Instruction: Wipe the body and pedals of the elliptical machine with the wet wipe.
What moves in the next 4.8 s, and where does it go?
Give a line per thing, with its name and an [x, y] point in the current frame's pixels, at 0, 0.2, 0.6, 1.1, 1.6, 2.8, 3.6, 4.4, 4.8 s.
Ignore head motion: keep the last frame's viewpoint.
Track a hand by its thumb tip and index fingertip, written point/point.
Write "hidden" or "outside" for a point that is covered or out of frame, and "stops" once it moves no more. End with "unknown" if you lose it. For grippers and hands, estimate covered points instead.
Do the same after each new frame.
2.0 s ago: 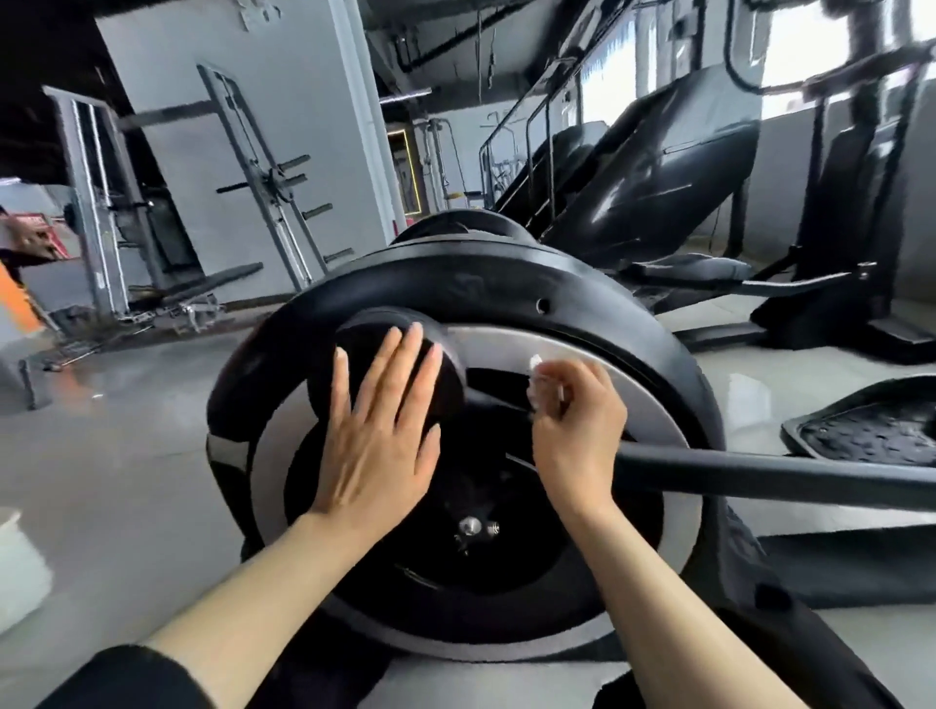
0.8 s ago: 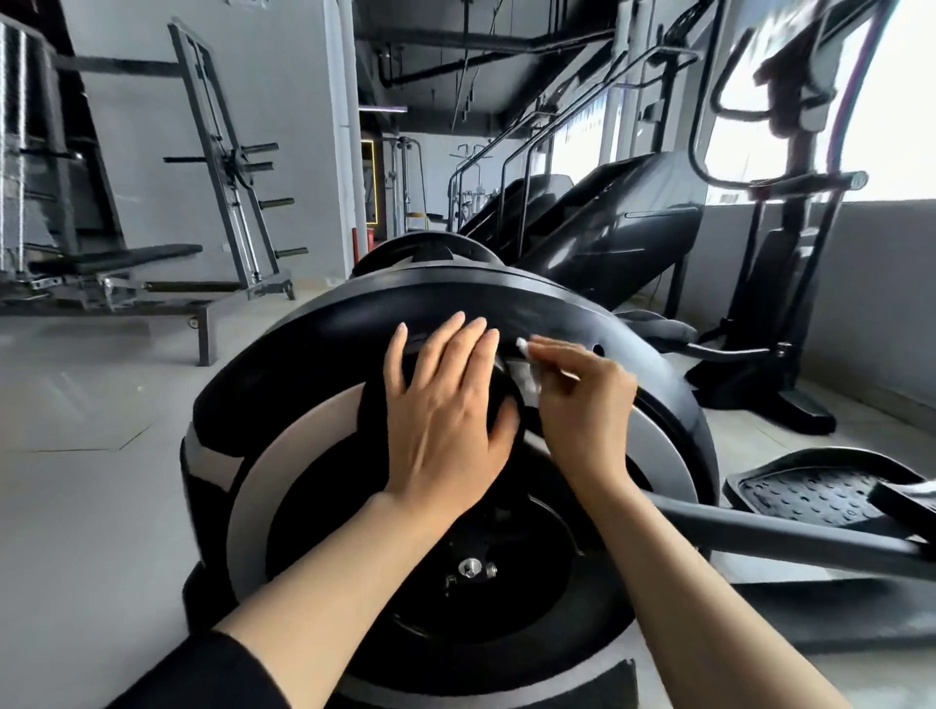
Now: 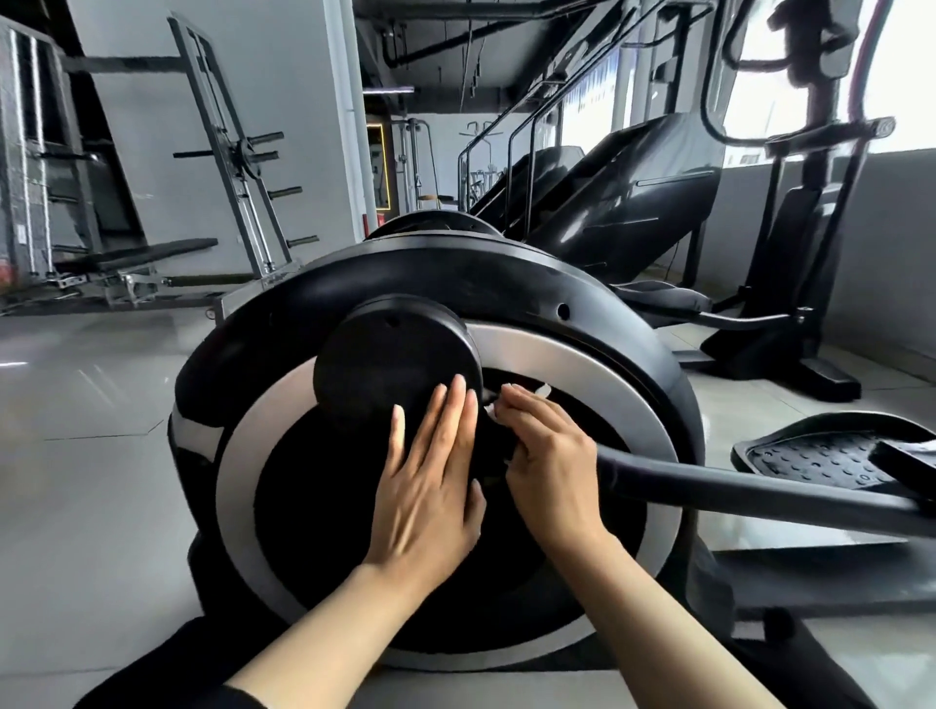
white wet wipe: [500, 408] [566, 436] [564, 437] [531, 469] [404, 429] [377, 408] [443, 415] [643, 487] [656, 498]
left hand: [471, 481]/[466, 389] [506, 497]/[517, 406] [539, 480]/[550, 420] [481, 514]/[490, 426] [383, 473]/[360, 408] [350, 468]/[344, 415] [396, 493]/[370, 431] [545, 503]/[535, 452] [539, 511]/[528, 457]
right hand: [525, 439]/[496, 407] [593, 484]/[568, 441] [582, 485]/[566, 439] [541, 472]/[535, 460] [430, 435]/[410, 411] [406, 412]/[380, 398] [469, 416]/[455, 408] [656, 508]/[644, 487] [666, 524]/[655, 498]

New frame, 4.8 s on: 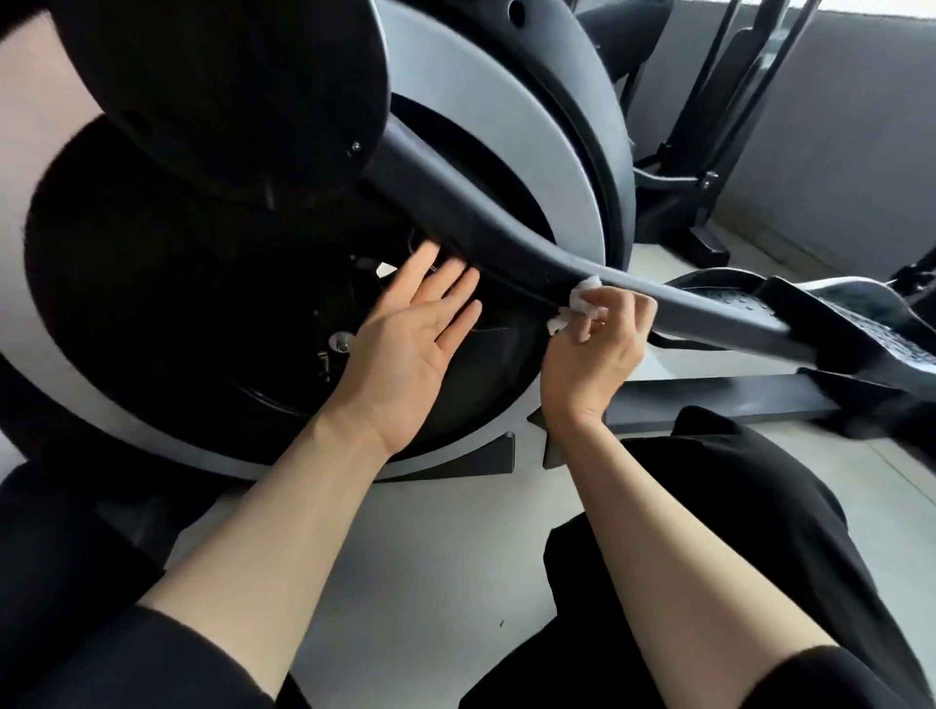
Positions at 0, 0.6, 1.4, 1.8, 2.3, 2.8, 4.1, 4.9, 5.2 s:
white wet wipe: [582, 300] [428, 240] [193, 199] [275, 190] [277, 214] [185, 178] [375, 200] [602, 296] [592, 269]
left hand: [452, 302]/[443, 240] [371, 258]/[377, 218] [203, 210]/[197, 212] [248, 173]/[250, 180] [247, 194]/[251, 200] [157, 169]/[190, 173] [385, 214]/[393, 199] [548, 322]/[566, 295] [483, 275]/[452, 267]
right hand: [588, 326]/[580, 301] [437, 276]/[424, 251] [351, 190]/[368, 144] [369, 184]/[389, 165] [358, 179]/[387, 173] [354, 172]/[380, 170] [534, 242]/[532, 255] [625, 303]/[621, 291] [603, 295]/[588, 267]

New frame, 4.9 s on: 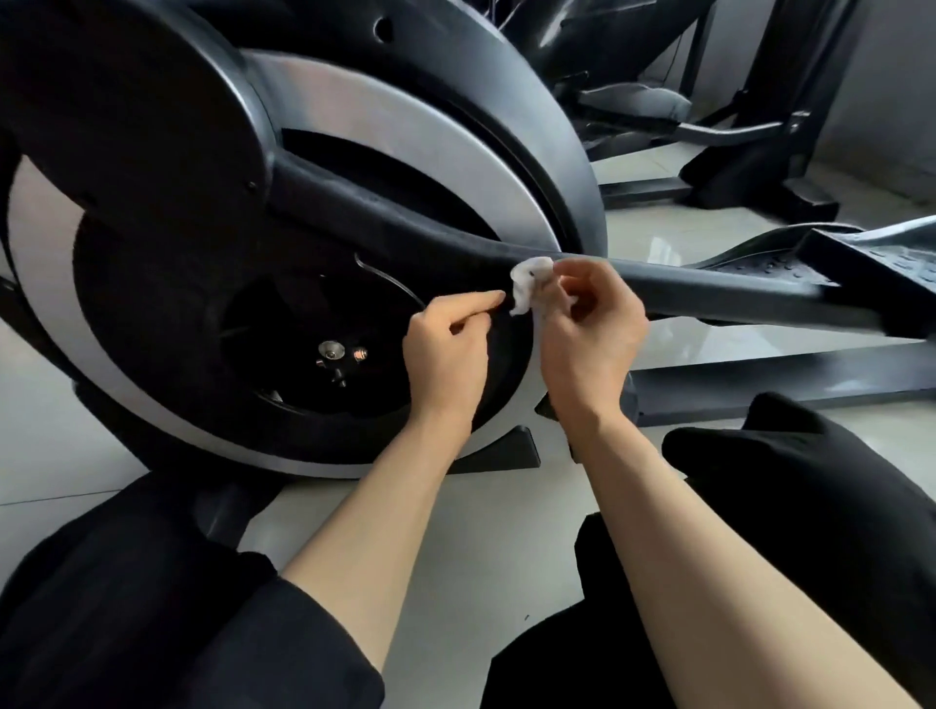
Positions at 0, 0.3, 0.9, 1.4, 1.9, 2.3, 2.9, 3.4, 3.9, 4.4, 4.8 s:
white wet wipe: [531, 282] [527, 255] [618, 267] [437, 277] [493, 203] [336, 95] [371, 141] [544, 152] [518, 307] [482, 343] [472, 331]
left hand: [479, 314]/[498, 285] [413, 276]/[394, 272] [441, 243]/[445, 261] [410, 252]/[430, 290] [345, 194]/[340, 227] [328, 159]/[306, 192] [373, 187]/[357, 207] [372, 196]/[346, 214] [402, 312]/[379, 298] [451, 408]/[415, 365] [447, 408]/[425, 363]
right hand: [557, 286]/[548, 274] [543, 280]/[523, 254] [630, 290]/[615, 263] [448, 306]/[440, 290] [515, 224]/[496, 210] [364, 119]/[344, 112] [389, 165]/[367, 149] [559, 167]/[539, 154] [534, 317]/[517, 308] [505, 371]/[489, 351] [492, 348]/[480, 339]

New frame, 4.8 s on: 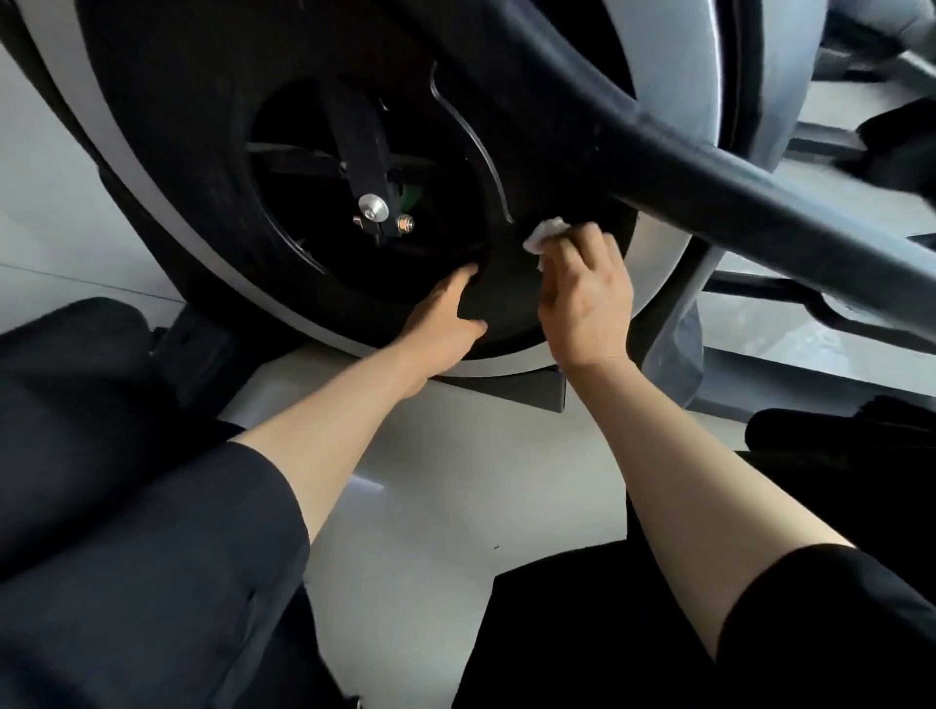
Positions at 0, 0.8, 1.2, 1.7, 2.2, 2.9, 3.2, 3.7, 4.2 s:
white wet wipe: [546, 237] [510, 202] [503, 269] [509, 193] [566, 192] [546, 103] [396, 111] [407, 99] [353, 53]
left hand: [484, 320]/[476, 259] [455, 309]/[473, 266] [443, 315]/[473, 266] [459, 295]/[481, 243] [471, 244]/[469, 181] [483, 168]/[501, 112] [393, 155]/[419, 127] [353, 219]/[342, 179] [285, 161]/[275, 118]
right hand: [563, 266]/[552, 250] [530, 229]/[522, 202] [515, 308]/[507, 277] [528, 233]/[517, 206] [599, 211]/[580, 202] [570, 135]/[544, 110] [413, 142]/[400, 123] [427, 140]/[409, 113] [361, 83]/[357, 68]

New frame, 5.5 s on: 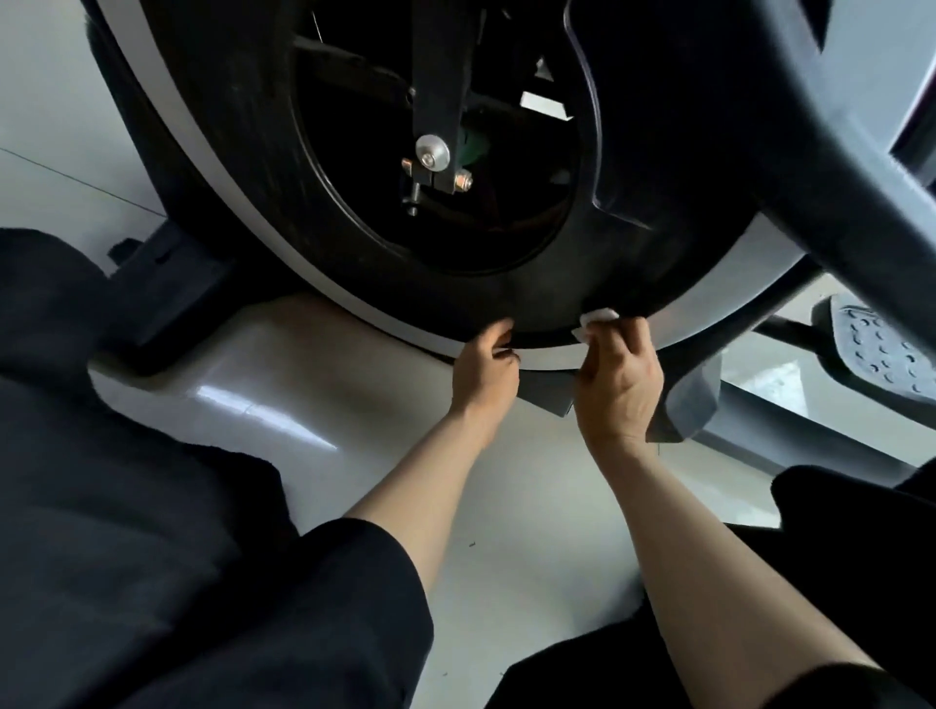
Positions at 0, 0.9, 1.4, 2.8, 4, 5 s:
white wet wipe: [595, 323] [655, 254] [573, 282] [477, 336] [695, 315] outside
left hand: [509, 357]/[511, 318] [569, 343]/[561, 317] [555, 271]/[551, 281] [469, 337]/[470, 332] [657, 347]/[684, 333] outside
right hand: [602, 355]/[589, 327] [666, 284]/[650, 264] [660, 292]/[641, 273] [603, 337]/[587, 317] [699, 342]/[690, 319] outside

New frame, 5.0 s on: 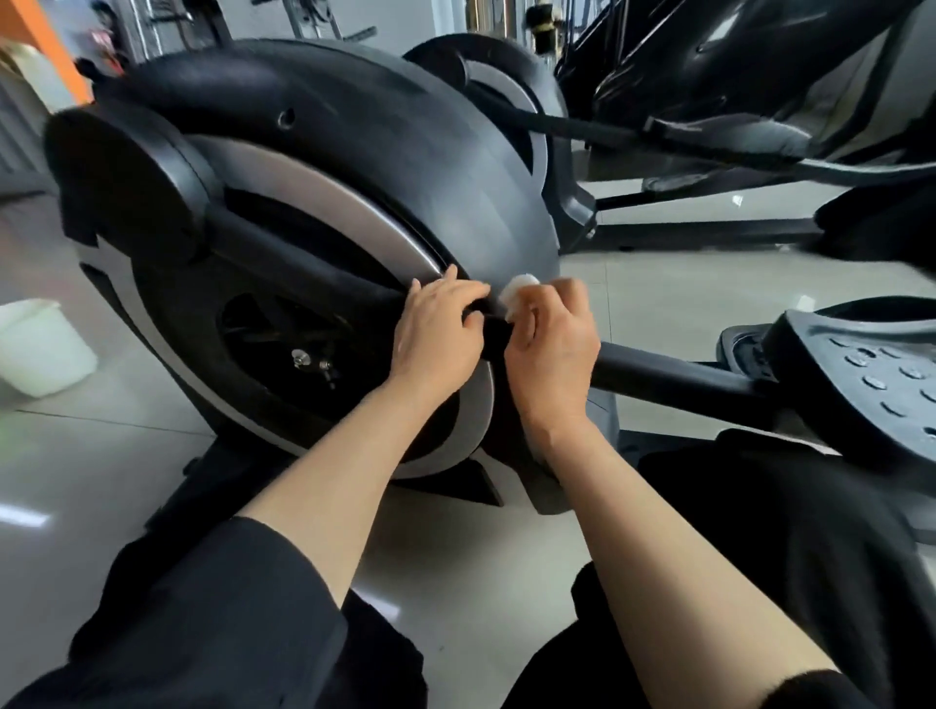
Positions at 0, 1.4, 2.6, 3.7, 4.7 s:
white wet wipe: [516, 294] [532, 319] [735, 372] [839, 362] outside
left hand: [469, 304]/[487, 280] [477, 321]/[498, 296] [617, 367]/[581, 343] [757, 395]/[719, 369] [895, 471]/[848, 433]
right hand: [536, 312]/[519, 305] [553, 333]/[525, 322] [736, 420]/[735, 374] [864, 427]/[837, 362] outside

